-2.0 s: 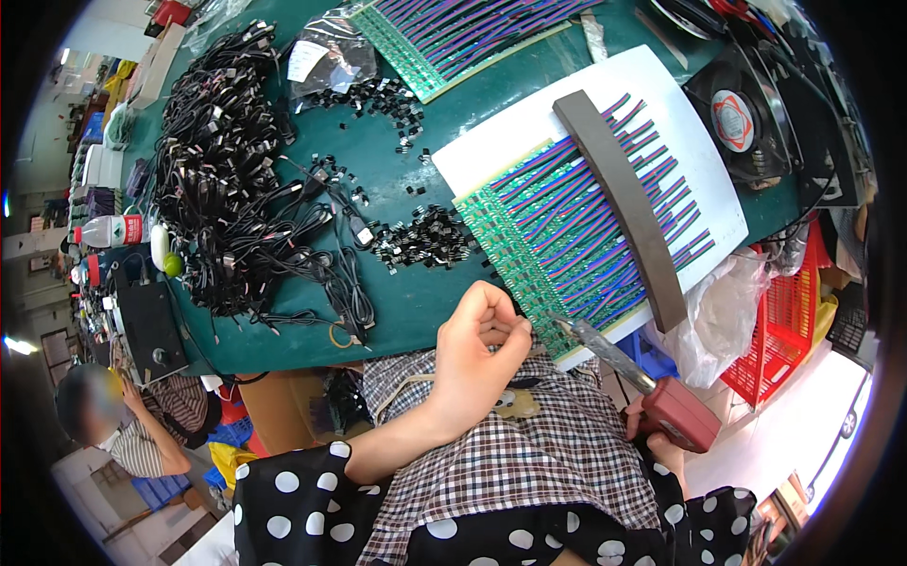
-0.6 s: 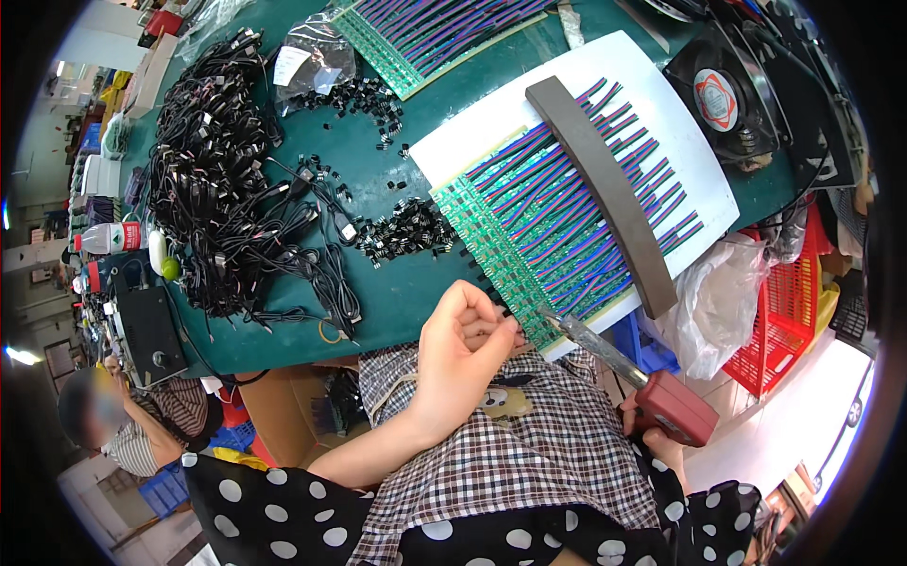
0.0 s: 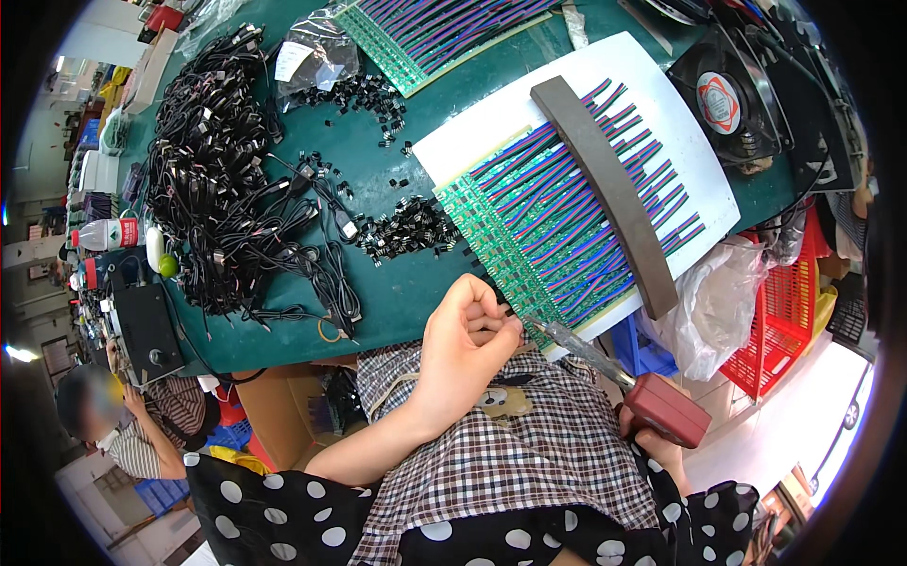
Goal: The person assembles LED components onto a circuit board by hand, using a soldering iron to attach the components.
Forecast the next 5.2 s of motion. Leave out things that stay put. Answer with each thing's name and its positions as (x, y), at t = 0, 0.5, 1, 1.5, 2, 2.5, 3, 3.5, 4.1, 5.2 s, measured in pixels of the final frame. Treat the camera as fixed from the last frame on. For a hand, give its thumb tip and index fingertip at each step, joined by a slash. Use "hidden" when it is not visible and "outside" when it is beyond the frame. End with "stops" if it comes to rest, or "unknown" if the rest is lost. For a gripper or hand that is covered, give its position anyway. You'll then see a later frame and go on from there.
red soldering gun: (649, 399) (645, 402) (655, 401) (668, 403) (671, 393) (672, 394) (653, 405) (647, 404) (669, 398) (668, 397)
small black component: hidden hidden hidden hidden hidden (527, 342) (516, 324) (514, 324) (520, 319) hidden
left hand: (515, 324)/(491, 314) (518, 323)/(494, 313) (518, 321)/(498, 314) (506, 316)/(487, 305) (435, 259)/(424, 252) (517, 344)/(493, 324) (523, 332)/(498, 315) (519, 332)/(495, 315) (452, 294)/(435, 288) (515, 348)/(509, 333)
right hand: (632, 443)/(633, 384) (625, 446)/(631, 383) (640, 443)/(631, 404) (637, 450)/(633, 406) (658, 443)/(640, 395) (655, 442)/(638, 398) (634, 449)/(636, 391) (627, 447)/(634, 390) (653, 444)/(639, 402) (650, 446)/(638, 397)

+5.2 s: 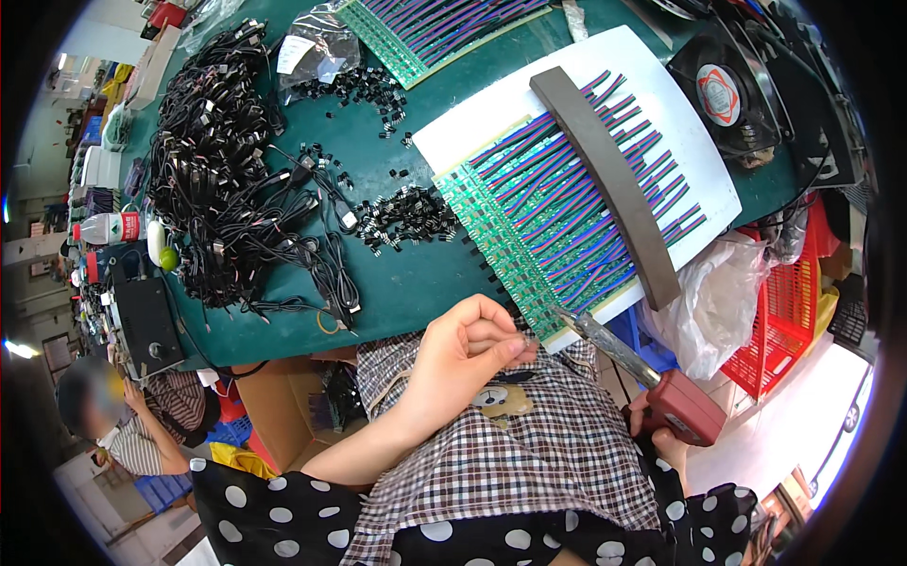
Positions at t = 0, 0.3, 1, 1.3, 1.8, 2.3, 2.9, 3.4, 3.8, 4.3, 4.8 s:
red soldering gun: (672, 395) (671, 397) (669, 397) (665, 398) (654, 403) (650, 405) (647, 403) (756, 407) (833, 257) (848, 295) (774, 300)
small black component: (527, 340) (525, 339) (525, 337) (522, 326) (521, 323) (522, 322) (519, 322) hidden hidden hidden hidden
bundled black USB cable: hidden hidden hidden hidden hidden hidden hidden hidden hidden (313, 219) (321, 239)
left hand: (518, 343)/(512, 328) (519, 342)/(516, 331) (518, 343)/(518, 332) (524, 334)/(511, 323) (527, 335)/(509, 322) (527, 332)/(510, 320) (523, 332)/(507, 318) (514, 331)/(500, 316) (363, 297)/(350, 287) (319, 253)/(304, 241) (340, 233)/(332, 226)
right hand: (654, 445)/(641, 395) (654, 446)/(641, 395) (655, 446)/(640, 397) (654, 445)/(635, 400) (637, 448)/(637, 391) (631, 450)/(638, 392) (629, 446)/(634, 391) (731, 448)/(719, 394) (807, 256)/(825, 234) (826, 339)/(831, 291) (750, 361)/(750, 297)

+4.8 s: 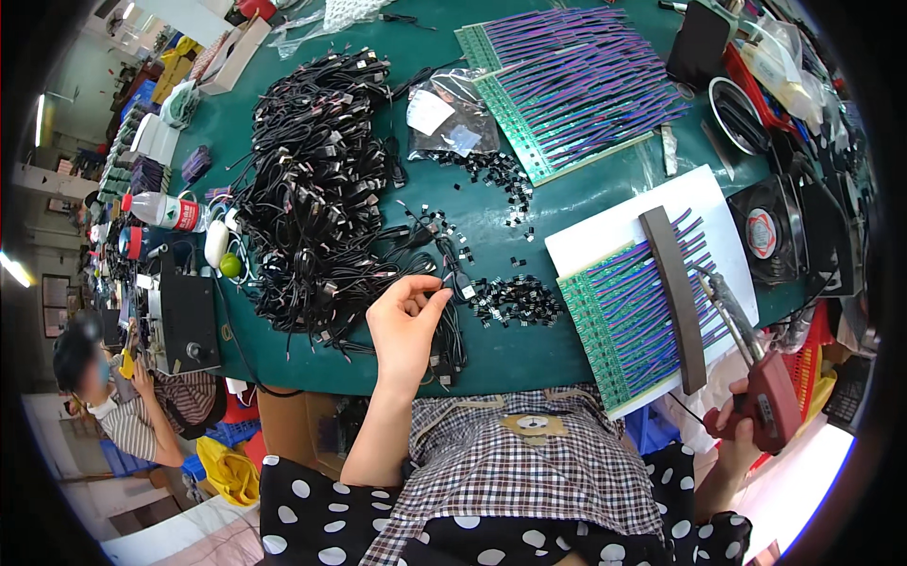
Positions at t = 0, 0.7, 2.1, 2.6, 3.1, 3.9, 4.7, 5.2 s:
red soldering gun: (767, 385) (691, 392) (676, 396) (679, 395) (660, 404) (704, 380) (687, 372) (692, 363)
bundled black USB cable: (425, 294) (537, 298) (548, 287) (547, 296) (529, 289) (498, 278) stops
bundled black USB cable: hidden hidden hidden hidden hidden (462, 332) (533, 349) (534, 377)
left hand: (442, 292)/(435, 284) (554, 296)/(555, 288) (557, 289)/(558, 280) (559, 297)/(562, 288) (557, 298)/(561, 290) (472, 230)/(457, 235) (607, 389)/(614, 377) (616, 416)/(622, 407)
right hand: (744, 427)/(750, 381) (664, 432)/(672, 380) (635, 438)/(650, 390) (646, 436)/(662, 381) (627, 441)/(638, 405) (689, 418)/(676, 388) (622, 422)/(658, 363) (630, 416)/(650, 374)

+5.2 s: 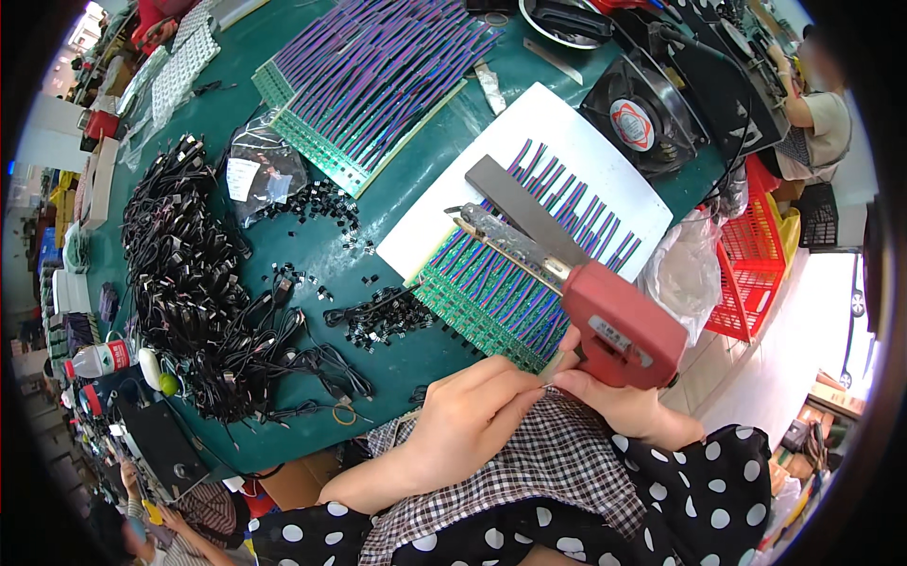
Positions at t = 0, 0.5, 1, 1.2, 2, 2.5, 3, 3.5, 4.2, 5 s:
red soldering gun: (602, 304) (586, 304) (587, 312) (588, 307) (591, 348) (590, 352) (608, 340) (600, 350) (617, 342) (626, 331)
bundled black USB cable: (422, 392) (481, 400) (495, 394) (493, 396) (421, 310) (421, 309) (417, 307) (421, 309) (394, 324) (363, 340)
left hand: (532, 396)/(533, 384) (523, 382)/(525, 371) (526, 383)/(526, 374) (525, 384)/(521, 373) (428, 300)/(425, 298) (427, 300)/(425, 299) (429, 299)/(424, 298) (434, 307)/(431, 300) (436, 304)/(430, 297) (309, 327)/(304, 325)
right hand: (552, 386)/(556, 335) (548, 381)/(581, 279) (544, 379)/(570, 288) (543, 378)/(566, 289) (569, 395)/(572, 332) (570, 397)/(572, 339) (583, 394)/(580, 334) (577, 398)/(578, 343) (590, 394)/(586, 348) (609, 385)/(598, 340)

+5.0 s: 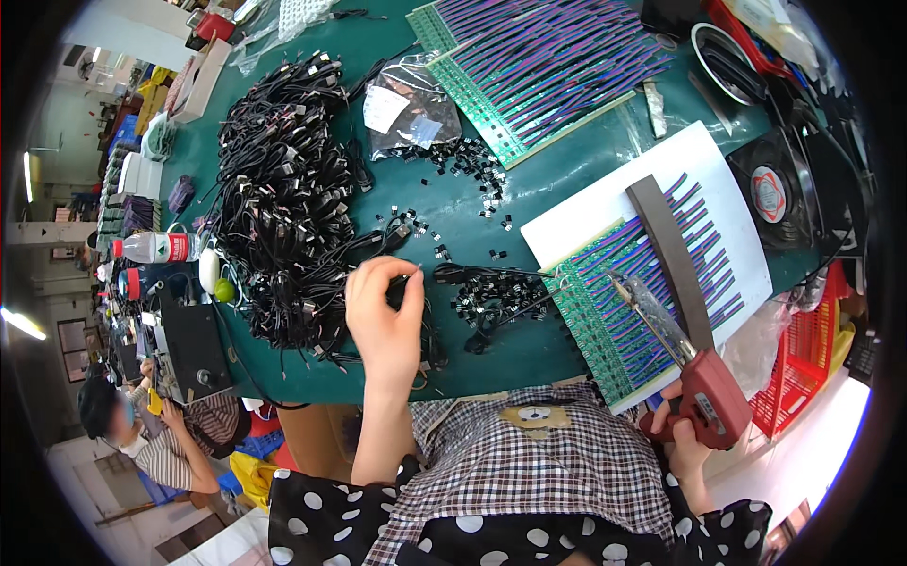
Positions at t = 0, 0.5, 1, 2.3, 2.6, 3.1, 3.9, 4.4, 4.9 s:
red soldering gun: (704, 382) (672, 370) (674, 352) (672, 392) (669, 392) (685, 394) (674, 401) (683, 401) (717, 381)
bundled black USB cable: (422, 325) (588, 405) (588, 407) (556, 299) (557, 300) (558, 300) (561, 305) (536, 309) (508, 312)
bundled black USB cable: (431, 335) (431, 335) (431, 335) (431, 335) (431, 335) (431, 335) (431, 335) (431, 335) (480, 361)
left hand: (413, 280)/(410, 277) (603, 419)/(607, 390) (604, 416)/(606, 410) (552, 299)/(550, 294) (553, 299)/(551, 295) (552, 297)/(551, 294) (556, 309)/(558, 301) (554, 307)/(556, 299) (487, 315)/(474, 303)
right hand: (675, 427)/(676, 382) (608, 419)/(656, 342) (631, 414)/(680, 321) (641, 430)/(663, 370) (640, 431)/(660, 371) (640, 435)/(664, 380) (638, 434)/(659, 387) (637, 434)/(660, 386) (690, 419)/(693, 378)

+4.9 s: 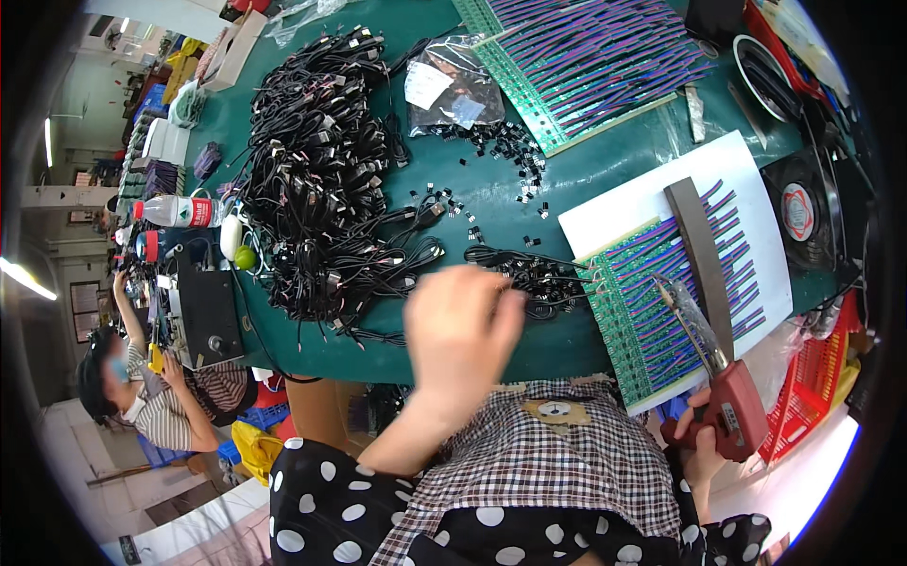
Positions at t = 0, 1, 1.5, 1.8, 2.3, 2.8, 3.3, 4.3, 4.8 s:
red soldering gun: (730, 393) (710, 369) (731, 376) (715, 371) (718, 361) (705, 394) (684, 410) (697, 409) (685, 412)
bundled black USB cable: (485, 348) (592, 407) (595, 405) (592, 401) (585, 389) (577, 306) (572, 314) (573, 313) hidden
left hand: (512, 302)/(501, 288) (620, 410)/(624, 397) (633, 405)/(633, 408) (629, 402)/(629, 399) (619, 386)/(621, 379) (585, 301)/(583, 298) (583, 305)/(581, 302) stops
right hand: (701, 429)/(706, 387) (640, 414)/(678, 360) (671, 400)/(711, 357) (649, 408)/(726, 341) (648, 401)/(705, 336) (676, 437)/(686, 386) (651, 446)/(676, 389) (665, 449)/(685, 385) (652, 448)/(673, 396)

